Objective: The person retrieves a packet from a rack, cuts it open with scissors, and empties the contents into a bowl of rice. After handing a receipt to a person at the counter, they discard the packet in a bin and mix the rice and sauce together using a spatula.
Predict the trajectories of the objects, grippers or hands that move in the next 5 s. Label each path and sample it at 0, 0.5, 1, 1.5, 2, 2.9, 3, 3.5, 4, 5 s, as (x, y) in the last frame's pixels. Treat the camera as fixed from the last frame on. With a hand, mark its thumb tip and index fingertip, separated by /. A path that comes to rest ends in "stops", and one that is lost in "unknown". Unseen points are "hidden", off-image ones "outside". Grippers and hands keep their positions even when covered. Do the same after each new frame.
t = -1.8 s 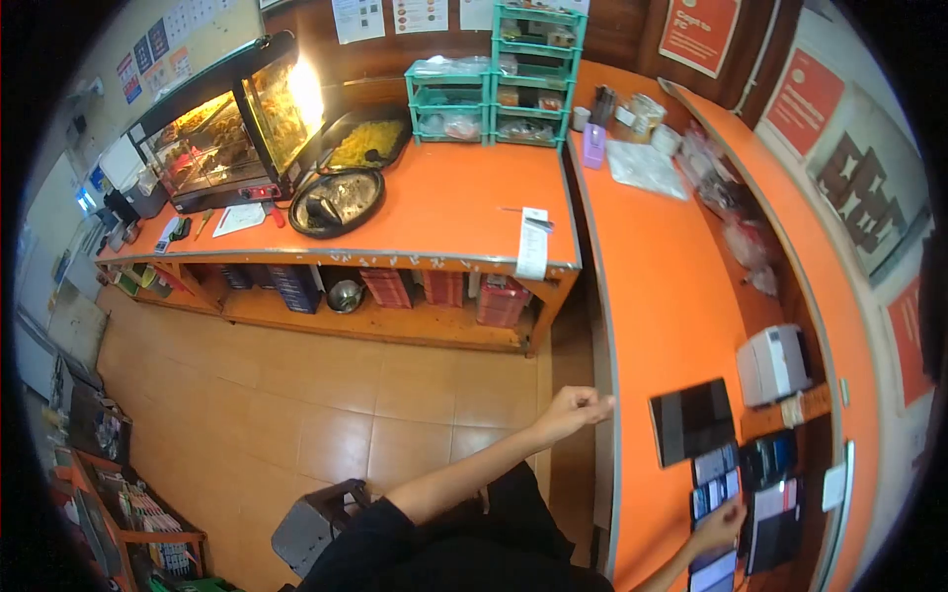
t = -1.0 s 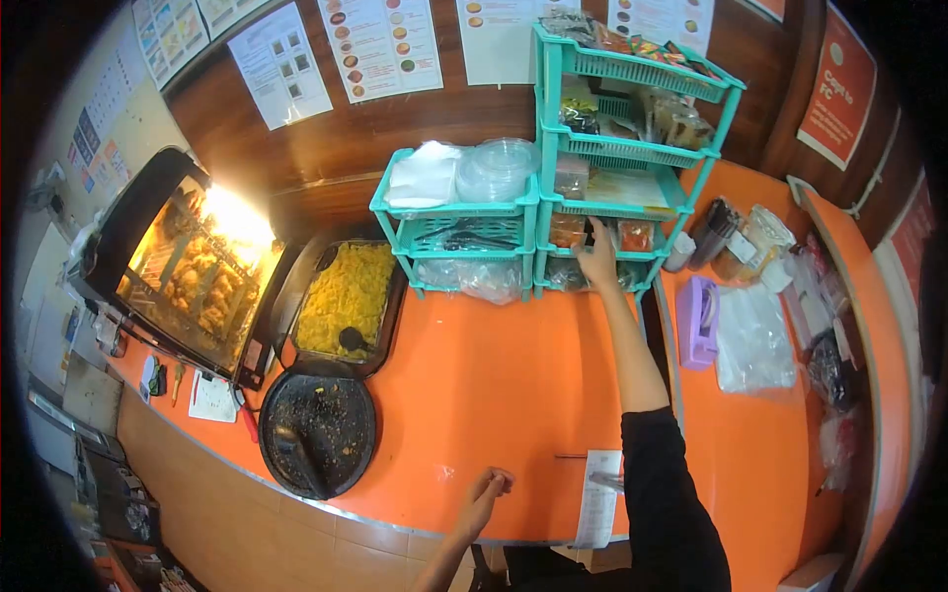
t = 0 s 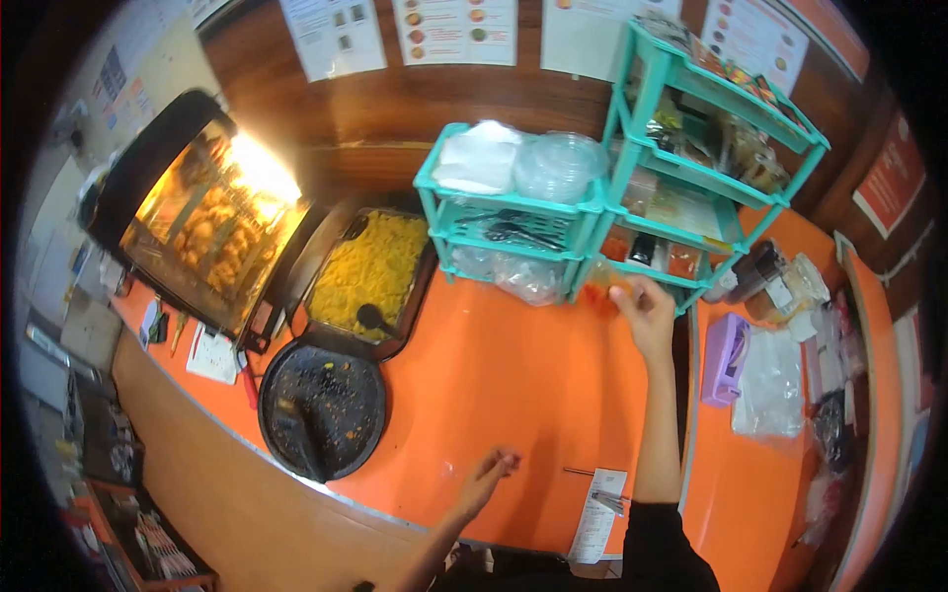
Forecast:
clear packet of orange sauce: (604, 290) (272, 473) (142, 500) (97, 471) (93, 388) (96, 299) (96, 294) (97, 277) (100, 272) (100, 281)
blue-handled scissors: hidden hidden hidden (74, 384) (99, 354) (139, 315) (141, 315) (144, 313) (102, 288) (102, 293)
left hand: (507, 456)/(517, 454) (275, 471)/(268, 453) (140, 492)/(144, 488) (97, 474)/(99, 471) (90, 386)/(93, 385) (95, 300)/(96, 297) (95, 296)/(97, 292) (96, 279)/(99, 275) (99, 276)/(102, 269) (99, 285)/(102, 275)
right hand: (613, 292)/(617, 288) (273, 470)/(280, 471) (134, 491)/(134, 488) (93, 466)/(93, 463) (131, 334)/(133, 332) (134, 318)/(133, 314) (136, 319)/(135, 315) (139, 319)/(138, 321) (98, 294)/(100, 293) (97, 298)/(98, 300)

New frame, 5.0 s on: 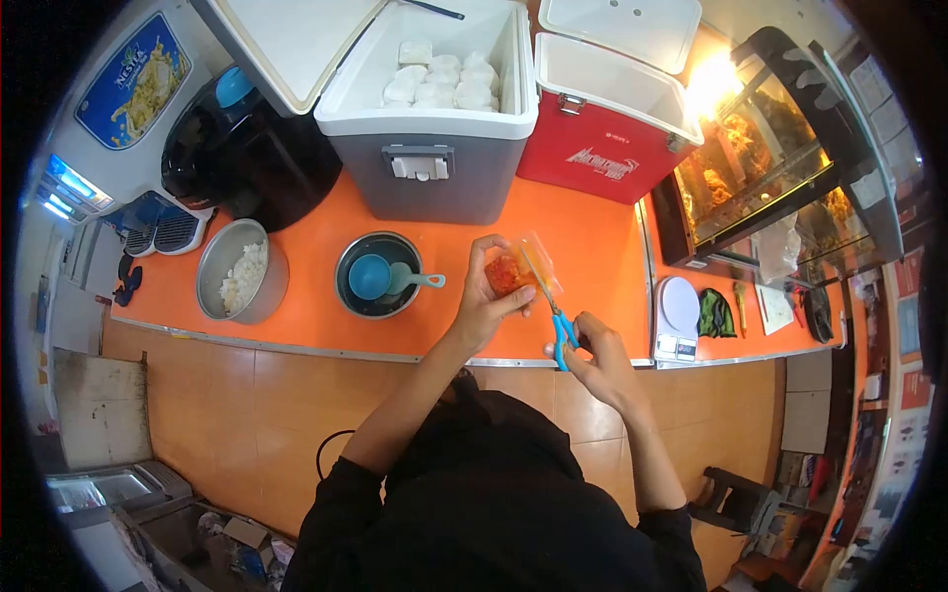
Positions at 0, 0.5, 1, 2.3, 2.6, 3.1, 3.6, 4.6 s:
clear packet of orange sauce: (512, 271) (523, 284) (532, 303) (467, 339) (315, 306) (218, 270) stops
blue-handled scissors: (557, 315) (559, 315) (560, 315) (536, 315) (532, 311) (525, 304) stops
left hand: (534, 291)/(510, 246) (543, 306)/(524, 259) (552, 321)/(539, 278) (470, 355)/(485, 323) (296, 293)/(312, 279) (200, 279)/(213, 273) (212, 283)/(219, 290) (212, 274)/(223, 280)
right hand: (550, 348)/(581, 351) (551, 346)/(581, 354) (557, 343)/(578, 352) (537, 334)/(557, 326) (475, 305)/(488, 288) (217, 282)/(227, 276) (217, 281)/(225, 282) (215, 288)/(215, 272)

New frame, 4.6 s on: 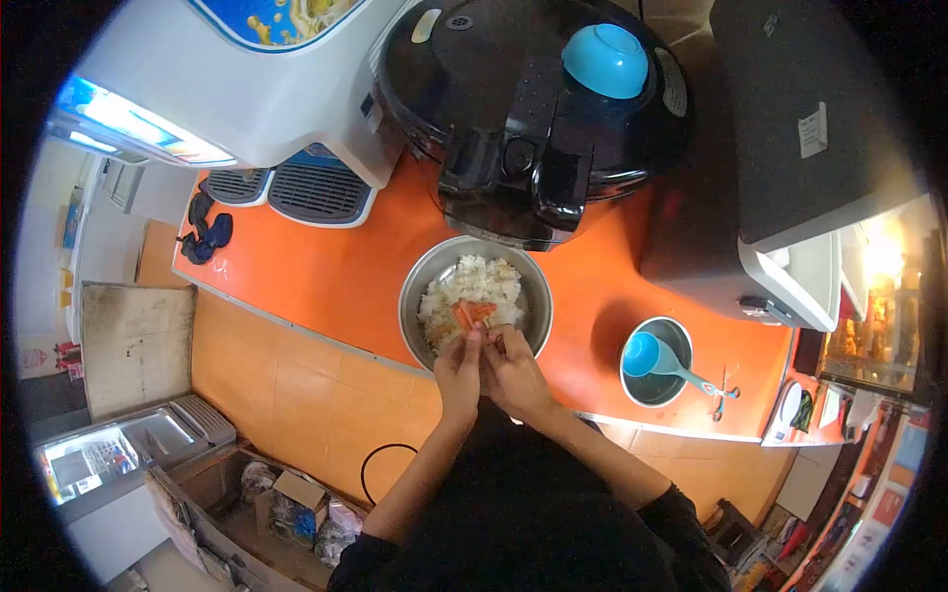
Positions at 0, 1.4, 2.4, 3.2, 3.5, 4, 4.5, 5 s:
clear packet of orange sauce: (472, 315) (477, 315) (484, 324) (476, 317) (470, 318) (478, 326) (486, 336) (455, 344)
left hand: (471, 332)/(479, 336) (472, 341)/(477, 340) (492, 359)/(481, 355) (473, 337)/(487, 365) (470, 341)/(474, 354) (491, 356)/(480, 355) (495, 365)/(481, 361) (450, 343)/(447, 357)
right hand: (482, 360)/(481, 333) (466, 329)/(474, 339) (480, 322)/(472, 324) (478, 331)/(471, 339) (473, 337)/(476, 344) (477, 326)/(477, 332) (485, 317)/(480, 325) (524, 351)/(509, 368)

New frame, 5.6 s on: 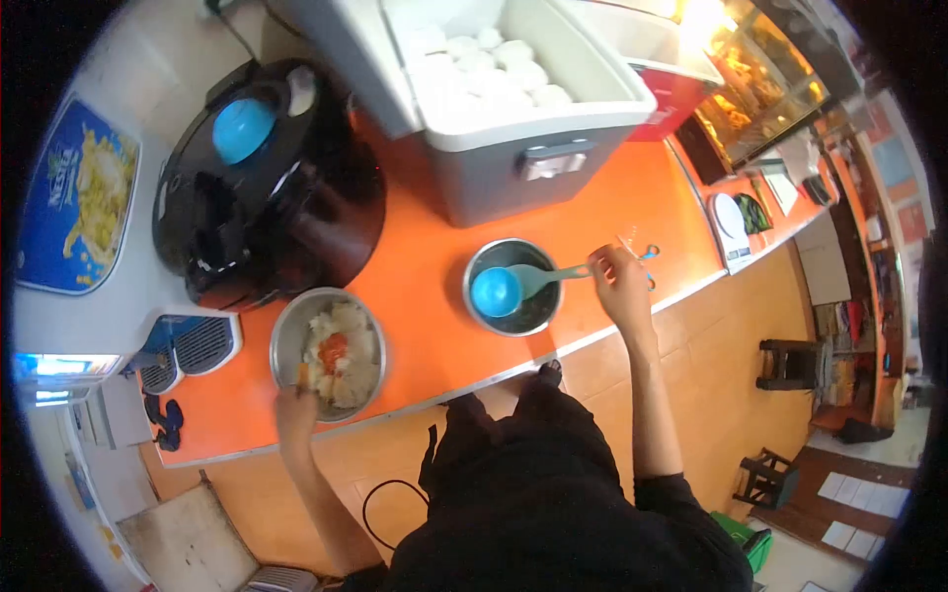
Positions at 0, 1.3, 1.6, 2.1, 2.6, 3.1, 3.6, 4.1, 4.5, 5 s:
clear packet of orange sauce: (302, 379) (630, 261) (688, 271) (799, 475) (774, 547) (758, 551) (762, 557) hidden hidden hidden
clear plastic packet strip: (627, 240) (657, 273) (721, 311) (798, 480) (781, 544) hidden hidden hidden hidden hidden
left hand: (305, 385)/(307, 387) (630, 272)/(631, 288) (688, 284)/(685, 299) (796, 476)/(786, 481) (793, 518)/(787, 520) (776, 537)/(770, 534) (801, 564)/(794, 569) (820, 549)/(814, 556) (856, 460)/(855, 460) (842, 327)/(840, 322)
right hand: (606, 266)/(602, 261) (644, 292)/(653, 280) (711, 313)/(713, 311) (797, 478)/(795, 478) (775, 543)/(773, 544) (758, 550)/(757, 551) (761, 558)/(760, 559) (791, 513)/(792, 511) (800, 448)/(799, 446) (802, 308)/(800, 307)

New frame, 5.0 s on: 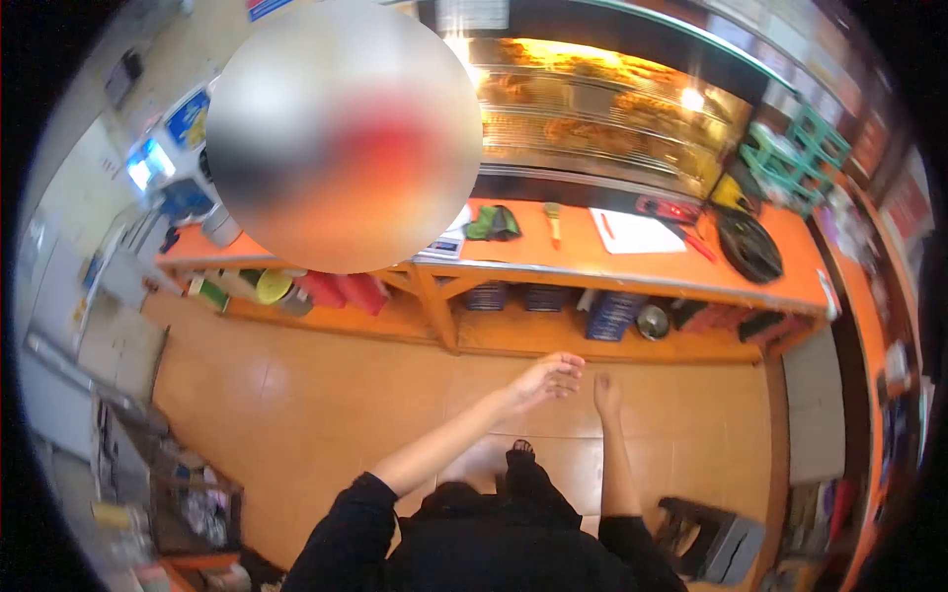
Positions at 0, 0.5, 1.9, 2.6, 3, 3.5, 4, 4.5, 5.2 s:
pale green rice spatula: (280, 209) (280, 209) (280, 209) (281, 216) (243, 190) (226, 215) (214, 221) (210, 228) (221, 220)
left hand: (566, 362)/(579, 362) (355, 202)/(363, 209) (418, 301)/(420, 307) (251, 253)/(255, 258) (201, 241)/(204, 245) (204, 218)/(206, 218) stops
right hand: (597, 378)/(600, 379) (545, 224)/(548, 221) (460, 19)/(456, 18) (275, 211)/(283, 200) (237, 186)/(242, 183) (221, 213)/(225, 212) (206, 219)/(211, 220) (203, 223)/(208, 225) (215, 220)/(218, 220)

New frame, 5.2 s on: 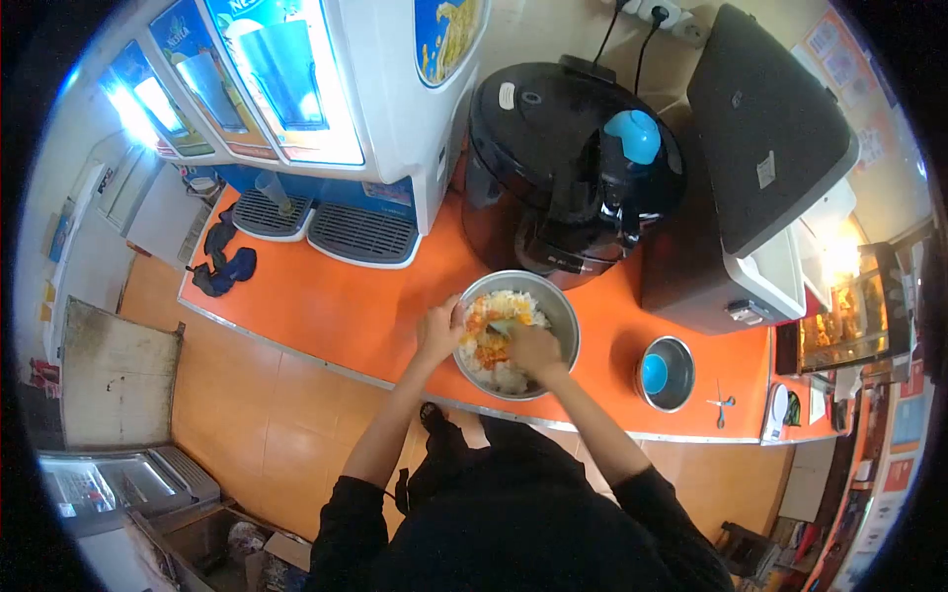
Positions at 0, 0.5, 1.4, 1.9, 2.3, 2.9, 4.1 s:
pale green rice spatula: (504, 329) (493, 361) (498, 331) (507, 335) (498, 373) (525, 315) (491, 368)
right hand: (514, 347)/(514, 339) (500, 360)/(511, 355) (503, 342)/(513, 336) (507, 338)/(514, 343) (510, 366)/(525, 370) (530, 324)/(528, 327) (501, 372)/(507, 362)

